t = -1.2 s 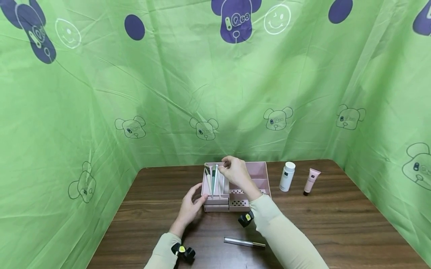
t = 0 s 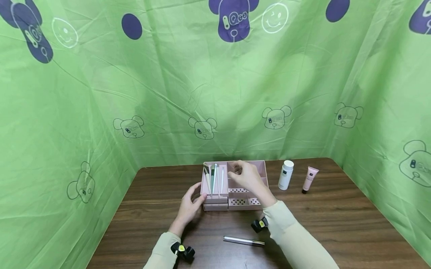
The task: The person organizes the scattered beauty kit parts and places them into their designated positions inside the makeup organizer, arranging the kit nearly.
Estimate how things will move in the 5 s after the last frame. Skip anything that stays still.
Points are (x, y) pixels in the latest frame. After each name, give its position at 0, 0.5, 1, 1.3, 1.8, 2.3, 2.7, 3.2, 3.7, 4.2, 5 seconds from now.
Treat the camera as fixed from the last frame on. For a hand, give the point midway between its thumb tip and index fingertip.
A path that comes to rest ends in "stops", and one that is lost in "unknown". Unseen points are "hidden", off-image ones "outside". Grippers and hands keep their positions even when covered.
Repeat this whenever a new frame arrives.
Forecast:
right hand: (229, 170) (233, 176) (238, 184) (240, 188) (243, 195) (243, 202) (243, 204) (243, 210) (242, 216) (240, 220) (237, 230)

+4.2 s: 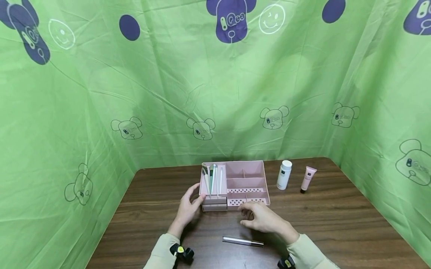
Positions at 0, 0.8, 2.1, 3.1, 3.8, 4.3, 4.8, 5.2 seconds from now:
silver makeup pen: (243, 241) (243, 241) (243, 241) (243, 234) (245, 220) (245, 211) (246, 200) (246, 192)
right hand: (239, 221) (236, 230) (238, 241) (239, 236) (240, 222) (241, 213) (241, 202) (241, 194)

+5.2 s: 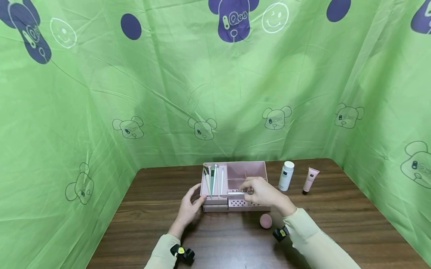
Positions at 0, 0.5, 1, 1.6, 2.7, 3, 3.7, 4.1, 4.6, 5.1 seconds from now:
silver makeup pen: (248, 194) (249, 188) (251, 184) (250, 180) (249, 191) stops
right hand: (242, 195) (244, 190) (245, 185) (245, 182) (248, 181) (248, 182) (250, 185) (252, 188) (255, 192) (258, 198)

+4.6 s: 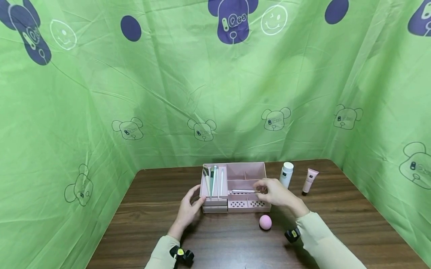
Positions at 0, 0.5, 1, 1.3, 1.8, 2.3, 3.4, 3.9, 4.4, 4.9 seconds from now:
pink makeup sponge: (265, 222) (265, 222) (265, 222) (265, 222) (265, 222) (265, 222) (266, 222) (266, 223) (264, 219) (259, 210)
right hand: (255, 193) (258, 199) (260, 203) (259, 207) (259, 214) (260, 216) (262, 225) (262, 225) (260, 221) (254, 212)

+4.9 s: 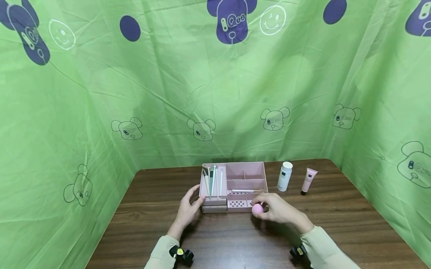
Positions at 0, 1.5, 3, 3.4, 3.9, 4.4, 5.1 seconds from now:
pink makeup sponge: (258, 210) (242, 193) (240, 198) stops
right hand: (253, 212) (238, 195) (237, 196) (238, 196) (241, 194) (247, 189) (262, 176)

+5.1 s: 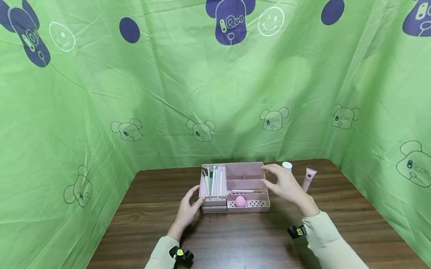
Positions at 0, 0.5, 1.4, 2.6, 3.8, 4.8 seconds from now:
right hand: (261, 176) (283, 163) (303, 159) (307, 169) (310, 179) (312, 174)

